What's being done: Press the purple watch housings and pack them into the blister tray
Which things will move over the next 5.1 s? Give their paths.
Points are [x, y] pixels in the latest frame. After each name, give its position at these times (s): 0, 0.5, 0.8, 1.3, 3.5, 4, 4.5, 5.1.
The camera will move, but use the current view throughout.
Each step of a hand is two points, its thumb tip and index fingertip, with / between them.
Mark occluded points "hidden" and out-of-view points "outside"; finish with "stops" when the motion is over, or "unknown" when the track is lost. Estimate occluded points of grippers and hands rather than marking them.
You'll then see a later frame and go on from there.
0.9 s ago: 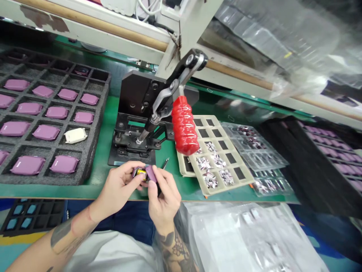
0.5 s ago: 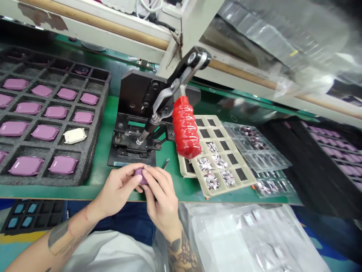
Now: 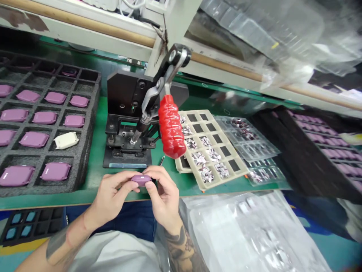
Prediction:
purple watch housing: [141, 180] [139, 174] [133, 172] [124, 193] hidden hidden hidden hidden
open watch housing with yellow battery: [69, 72] [69, 72] [69, 72] [69, 72] hidden hidden [66, 142] [128, 172]
red-handled press lever: [171, 127] [169, 133] hidden [161, 120] stops
black tweezers: [162, 161] [162, 161] [162, 161] [162, 161] hidden hidden [171, 179] [159, 172]
left hand: [137, 181]/[143, 178] [141, 173]/[144, 162] [142, 184]/[135, 169] [123, 200]/[128, 185] [18, 71]/[32, 71] unknown
right hand: [146, 179]/[142, 177] [172, 160]/[167, 112] unknown

